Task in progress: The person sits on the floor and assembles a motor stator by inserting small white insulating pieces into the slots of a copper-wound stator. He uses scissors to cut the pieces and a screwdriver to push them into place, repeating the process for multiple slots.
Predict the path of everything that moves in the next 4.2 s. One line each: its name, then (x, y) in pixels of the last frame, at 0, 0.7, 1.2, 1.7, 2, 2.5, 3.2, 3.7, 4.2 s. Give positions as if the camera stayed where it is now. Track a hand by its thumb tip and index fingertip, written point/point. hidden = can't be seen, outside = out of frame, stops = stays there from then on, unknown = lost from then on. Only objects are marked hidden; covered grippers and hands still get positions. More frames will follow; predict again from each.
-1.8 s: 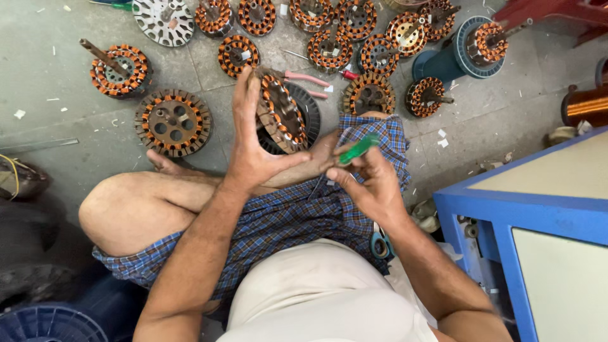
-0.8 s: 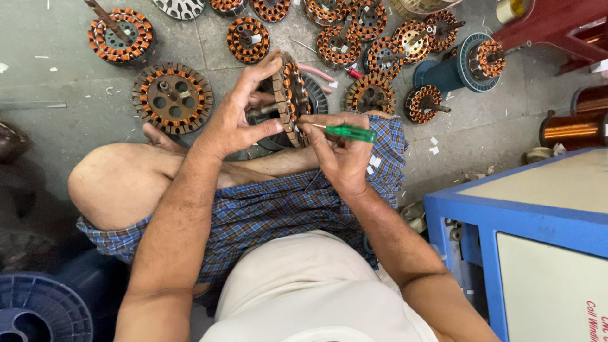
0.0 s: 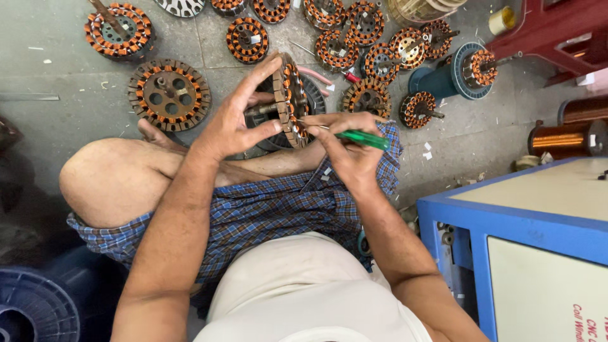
copper-wound stator with shaft: (291, 101) (284, 100) (281, 100) (288, 97) (299, 92) (297, 96) stops
green-handled screwdriver: (351, 136) (317, 103) (320, 124) (319, 211) (326, 205) stops
blue-handled scissors: (363, 241) (363, 241) (363, 241) (363, 241) (363, 241) (363, 241) (363, 241) (363, 241) (366, 210)
small white insulating piece: hidden hidden hidden hidden hidden (379, 168) (351, 197) (345, 193) (337, 168)
left hand: (281, 130)/(277, 61) (298, 149)/(275, 114) (296, 148)/(281, 120) (296, 147)/(270, 118) (270, 109)/(257, 101) (250, 110)/(237, 97) (347, 204)/(346, 197) (345, 200)/(346, 191) (334, 176)/(338, 165)
right hand: (315, 128)/(335, 125) (299, 110)/(316, 91) (299, 120)/(318, 111) (337, 228)/(325, 207) (385, 180)/(384, 173) (376, 174)/(382, 162) (353, 202)/(356, 195) (353, 203)/(358, 199) (366, 249)/(370, 219)

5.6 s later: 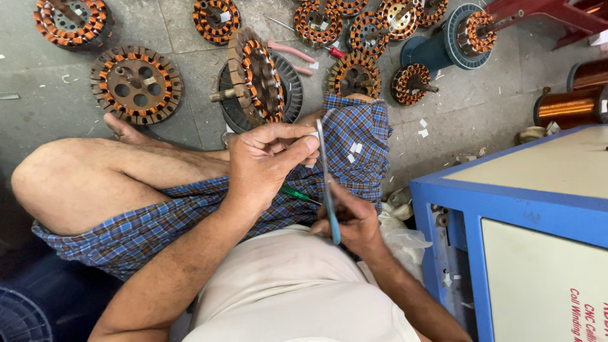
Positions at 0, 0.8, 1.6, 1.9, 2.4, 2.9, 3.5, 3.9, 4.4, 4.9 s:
copper-wound stator with shaft: (257, 80) (257, 80) (263, 74) (267, 76) (268, 76) (267, 79) (266, 82) (255, 84) (242, 88) (236, 88)
blue-handled scissors: (327, 188) (344, 209) stops
small white insulating piece: (314, 136) (296, 150) (283, 96) (282, 95) (280, 94) (273, 97) (264, 101) (258, 103) (249, 106) (241, 109)
left hand: (311, 142)/(312, 130) (294, 153)/(296, 146) (281, 133)/(258, 16) (275, 130)/(262, 16) (265, 107)/(259, 16) (264, 103)/(260, 22) (262, 104)/(257, 24) (249, 107)/(235, 28) (235, 120)/(232, 106) (230, 117)/(227, 107)
right hand: (315, 231)/(328, 178) (303, 159)/(301, 147) (288, 106)/(288, 93) (288, 104)/(289, 93) (287, 105)/(288, 95) (285, 107)/(285, 95) (284, 104)/(282, 94) (267, 109)/(260, 99) (253, 112)/(246, 104) (253, 112)/(248, 106)

